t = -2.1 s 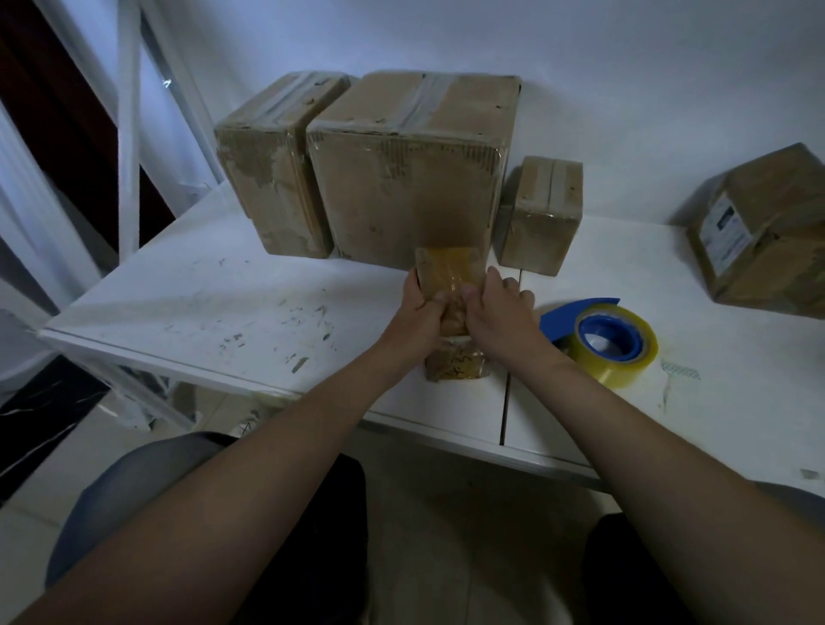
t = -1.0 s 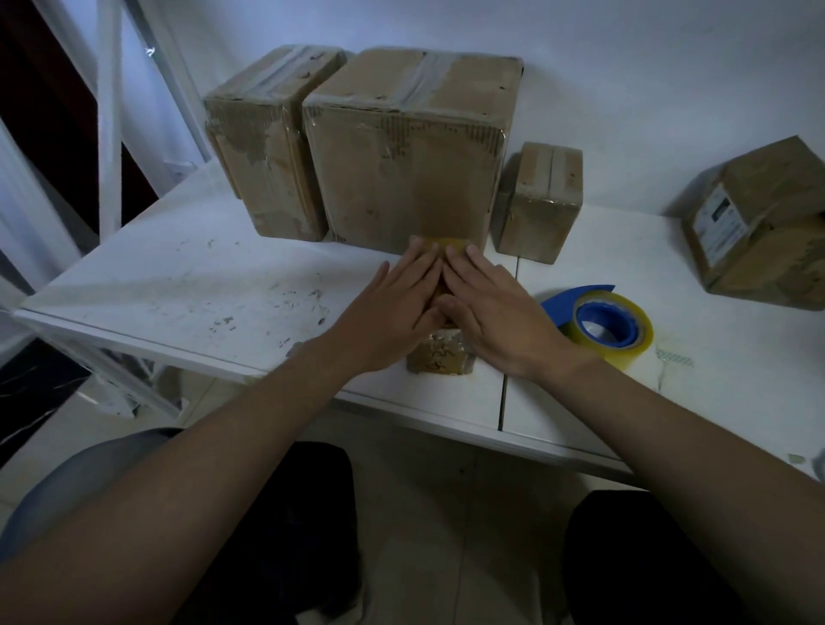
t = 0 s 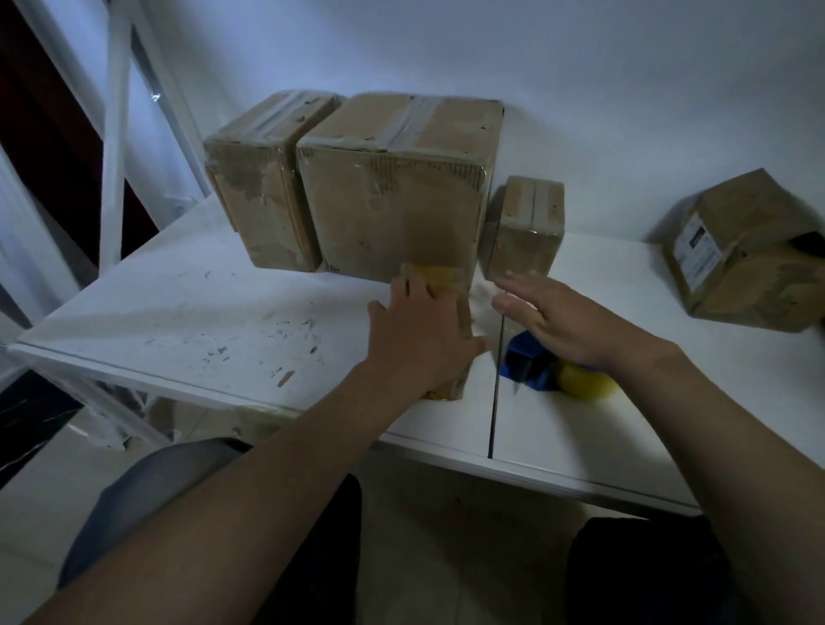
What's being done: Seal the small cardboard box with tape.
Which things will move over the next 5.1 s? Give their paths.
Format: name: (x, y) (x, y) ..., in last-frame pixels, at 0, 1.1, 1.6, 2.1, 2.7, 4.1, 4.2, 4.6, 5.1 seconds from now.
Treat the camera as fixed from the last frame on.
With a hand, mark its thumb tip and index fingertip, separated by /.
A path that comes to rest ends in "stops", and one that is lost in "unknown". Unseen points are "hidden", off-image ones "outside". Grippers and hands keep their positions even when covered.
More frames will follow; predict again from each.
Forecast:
small yellow-taped cardboard box: (436, 330) (443, 333) (451, 322) (460, 328) (452, 325) stops
blue tape dispenser with tape roll: (559, 365) (559, 365) (583, 354) (674, 284) (688, 249) (606, 339) (605, 340) (604, 333) (575, 336)
left hand: (489, 334)/(455, 296) (422, 356)/(457, 307) (452, 347)/(480, 303) (495, 280)/(508, 270) (536, 258)/(537, 279) (405, 321)/(400, 348) (401, 325)/(395, 356) (399, 322)/(394, 352) (403, 326)/(400, 352)
right hand: (499, 300)/(492, 280) (485, 365)/(465, 318) (605, 346)/(582, 309) (680, 294)/(686, 241) (673, 269)/(708, 213) (624, 348)/(605, 288) (626, 351)/(609, 290) (635, 345)/(618, 287) (608, 353)/(588, 299)

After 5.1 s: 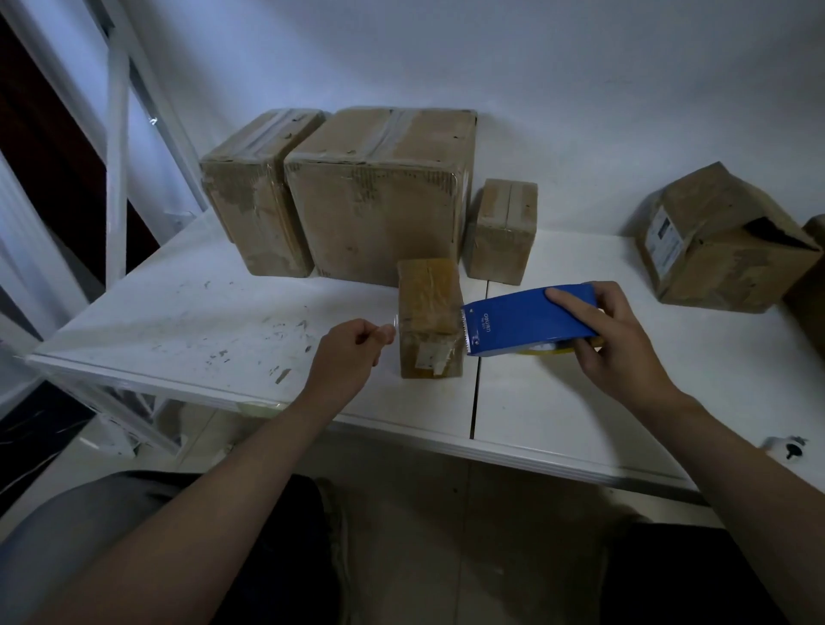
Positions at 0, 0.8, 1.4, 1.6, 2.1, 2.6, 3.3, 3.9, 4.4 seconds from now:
small yellow-taped cardboard box: (431, 318) (425, 312) (424, 311) (423, 311) (424, 311) (425, 310) (422, 309) (398, 327) (397, 328)
blue tape dispenser with tape roll: (534, 321) (512, 321) (535, 321) (550, 324) (511, 315) (526, 322) (529, 346) stops
left hand: (386, 321)/(385, 345) (429, 275)/(420, 266) (452, 285)/(448, 267) (448, 284)/(446, 265) (451, 289)/(446, 267) (458, 289)/(447, 268) (408, 249)/(402, 241) (386, 295)/(373, 299) (378, 301)/(380, 287)
right hand: (576, 338)/(553, 288) (553, 339)/(532, 289) (579, 338)/(562, 286) (594, 345)/(575, 289) (534, 323)/(511, 270) (555, 306)/(553, 280) (496, 283)/(504, 263) (396, 301)/(409, 282) (419, 298)/(424, 283)

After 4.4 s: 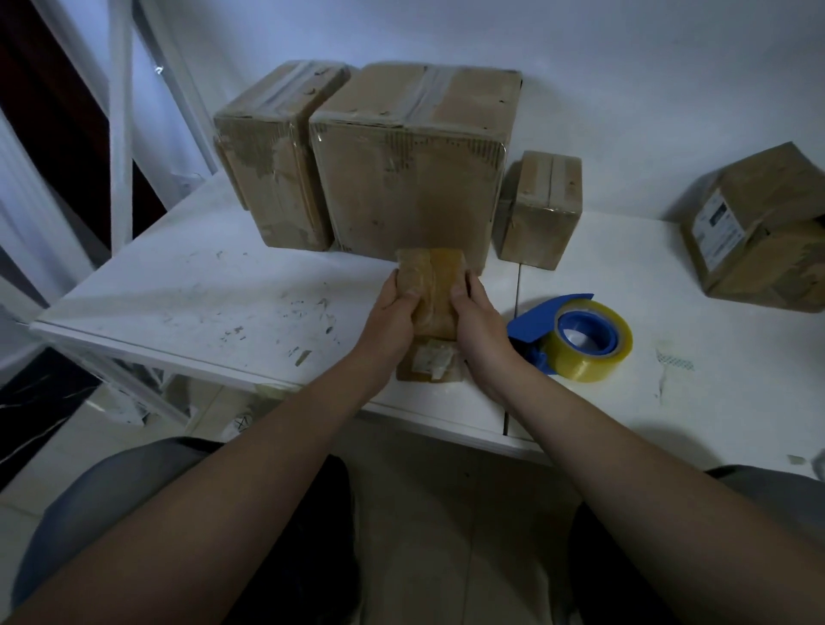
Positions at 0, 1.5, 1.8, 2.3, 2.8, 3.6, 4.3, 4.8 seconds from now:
small yellow-taped cardboard box: (431, 313) (446, 288) (593, 229) (658, 210) (599, 202) stops
cardboard box with white shipping label: (762, 232) (762, 232) (762, 232) (762, 232) (762, 232) (769, 236) (798, 201) (646, 190)
left hand: (411, 284)/(411, 268) (455, 327)/(440, 285) (596, 283)/(572, 238) (641, 236)/(619, 192) (580, 226)/(579, 170) (766, 263)/(747, 201) (818, 236)/(797, 181) (649, 258)/(624, 154)
right hand: (456, 282)/(459, 264) (444, 334)/(466, 271) (592, 282)/(609, 213) (656, 240)/(671, 206) (597, 236)/(611, 211) outside outside (734, 256)/(810, 139)

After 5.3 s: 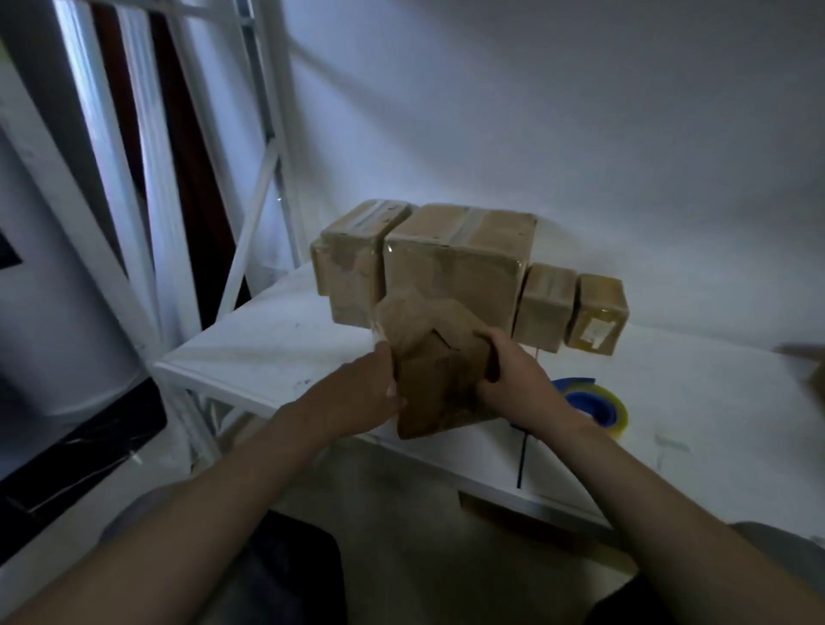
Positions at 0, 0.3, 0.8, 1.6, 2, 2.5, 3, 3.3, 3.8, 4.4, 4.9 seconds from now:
blue tape dispenser with tape roll: (583, 408) (583, 408) (583, 408) (614, 350) (552, 320) (544, 331) (542, 333) (539, 334) (537, 336) (536, 332) (563, 329)
cardboard box with white shipping label: (440, 363) (433, 376) (442, 368) (478, 378) (507, 388) stops
left hand: (412, 394)/(395, 348) (410, 385)/(398, 362) (465, 377)/(462, 333) (507, 396)/(501, 344) (519, 376)/(517, 357) (473, 314)/(488, 335) (481, 330)/(482, 328) (477, 339)/(472, 339) (474, 338)/(465, 342) (470, 323)/(467, 325) (452, 316)/(453, 324)
right hand: (473, 382)/(473, 330) (498, 369)/(473, 339) (530, 349)/(505, 322) (650, 356)/(664, 330) (580, 333)/(578, 282) (577, 346)/(575, 299) (577, 345)/(579, 299) (573, 346)/(573, 299) (568, 352)/(569, 300) (567, 349)/(563, 298) (598, 337)/(586, 290)

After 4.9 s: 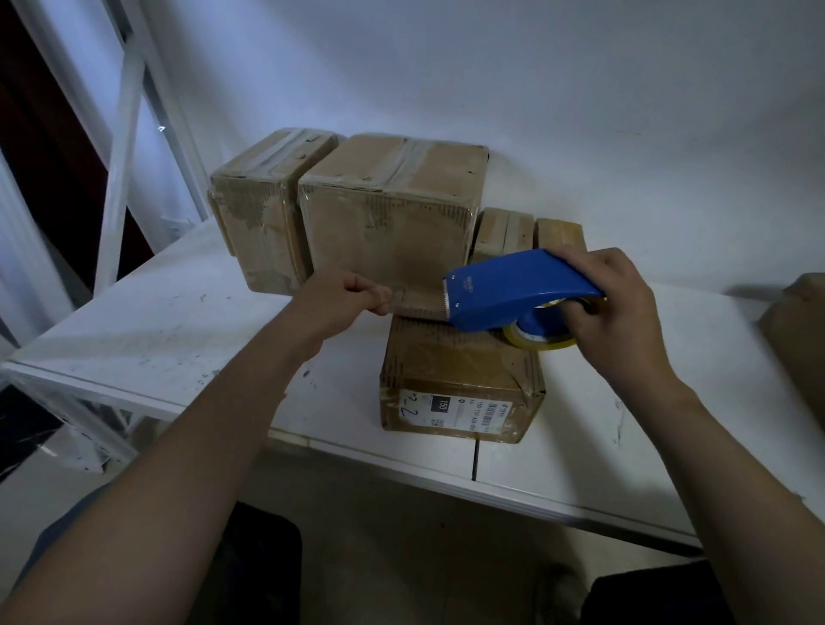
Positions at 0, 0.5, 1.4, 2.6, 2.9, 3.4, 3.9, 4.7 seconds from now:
blue tape dispenser with tape roll: (526, 296) (512, 298) (493, 304) (494, 307) (496, 305) (546, 302) (548, 325) (493, 317)
cardboard box with white shipping label: (462, 369) (462, 369) (462, 369) (463, 371) (464, 370) (465, 368) (458, 368) (392, 359)
left hand: (389, 286)/(390, 296) (351, 299)/(349, 310) (375, 335)/(373, 348) (430, 348)/(411, 301) (422, 348)/(412, 297) (423, 353)/(410, 308) (415, 357)/(402, 308) (384, 347)/(360, 299)
right hand: (567, 304)/(555, 246) (552, 302)/(537, 246) (531, 303)/(511, 250) (540, 308)/(514, 253) (543, 310)/(524, 248) (604, 307)/(573, 246) (599, 337)/(576, 279) (542, 327)/(515, 269)

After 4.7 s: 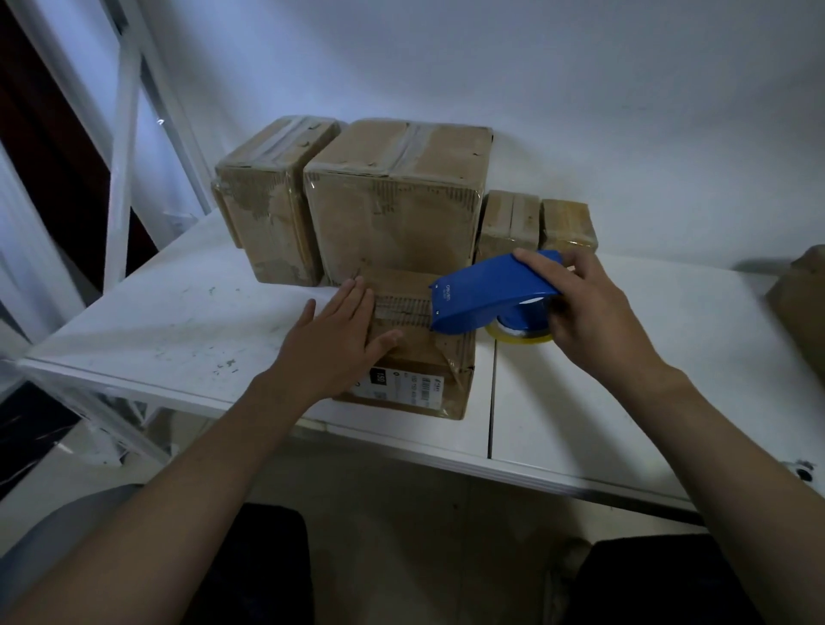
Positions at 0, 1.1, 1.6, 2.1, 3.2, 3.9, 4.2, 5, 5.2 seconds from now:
blue tape dispenser with tape roll: (504, 298) (522, 298) (567, 317) (550, 322) (594, 334) (548, 332) (548, 331) (563, 376) (561, 382)
left hand: (398, 331)/(371, 284) (427, 333)/(378, 284) (427, 329)/(382, 283) (498, 352)/(468, 294) (492, 338)/(461, 291) (464, 330)/(410, 285) (462, 332)/(411, 285) (484, 364)/(470, 305) (460, 382)/(464, 322)
right hand: (553, 306)/(525, 249) (576, 306)/(545, 248) (610, 330)/(589, 275) (592, 334)/(566, 283) (638, 350)/(614, 293) (573, 334)/(560, 282) (581, 328)/(562, 282) (601, 355)/(594, 334) (532, 315)/(521, 292)

